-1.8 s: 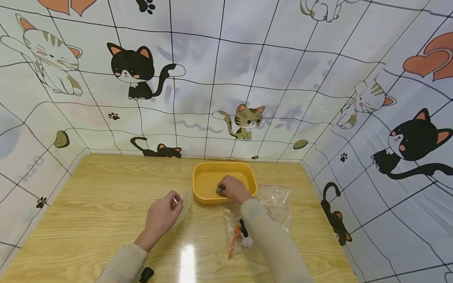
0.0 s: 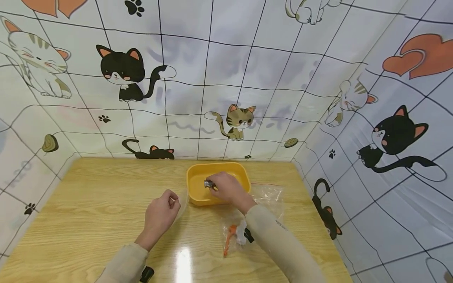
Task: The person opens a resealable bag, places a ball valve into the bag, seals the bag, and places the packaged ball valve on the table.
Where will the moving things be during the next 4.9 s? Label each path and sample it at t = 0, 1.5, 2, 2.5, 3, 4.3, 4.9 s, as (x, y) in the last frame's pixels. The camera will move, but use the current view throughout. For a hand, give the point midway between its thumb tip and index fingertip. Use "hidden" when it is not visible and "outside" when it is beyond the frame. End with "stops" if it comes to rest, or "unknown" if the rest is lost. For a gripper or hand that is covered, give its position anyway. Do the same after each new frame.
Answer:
metal ball valve with dark handle: (210, 184) (184, 215) hidden hidden hidden hidden (184, 216)
clear resealable bag: (180, 207) (182, 212) (182, 215) (183, 216) (183, 217) (182, 215) (185, 210)
right hand: (211, 186) (187, 217) (190, 212) (187, 219) (193, 220) (195, 217) (195, 194)

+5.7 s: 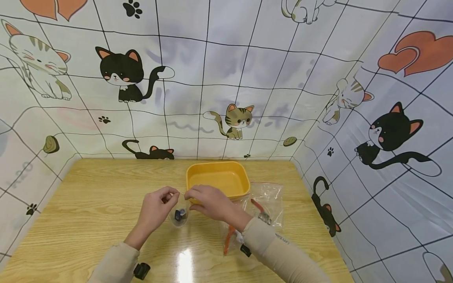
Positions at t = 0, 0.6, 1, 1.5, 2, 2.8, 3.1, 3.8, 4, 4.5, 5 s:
left hand: (181, 195) (180, 197) (180, 206) (176, 206) (175, 204) (187, 205) stops
right hand: (190, 204) (191, 204) (191, 201) (195, 198) (198, 198) (193, 202) stops

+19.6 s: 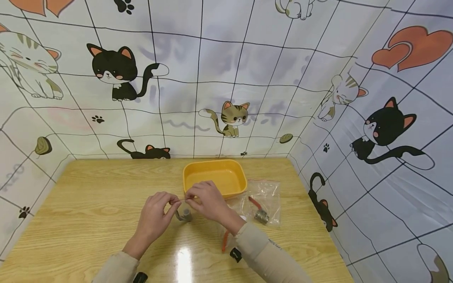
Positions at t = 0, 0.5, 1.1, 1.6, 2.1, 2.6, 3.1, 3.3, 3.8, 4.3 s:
right hand: (188, 201) (187, 202) (189, 203) (188, 203) (191, 201) (199, 197) (203, 197) (203, 196) (202, 194) (195, 207)

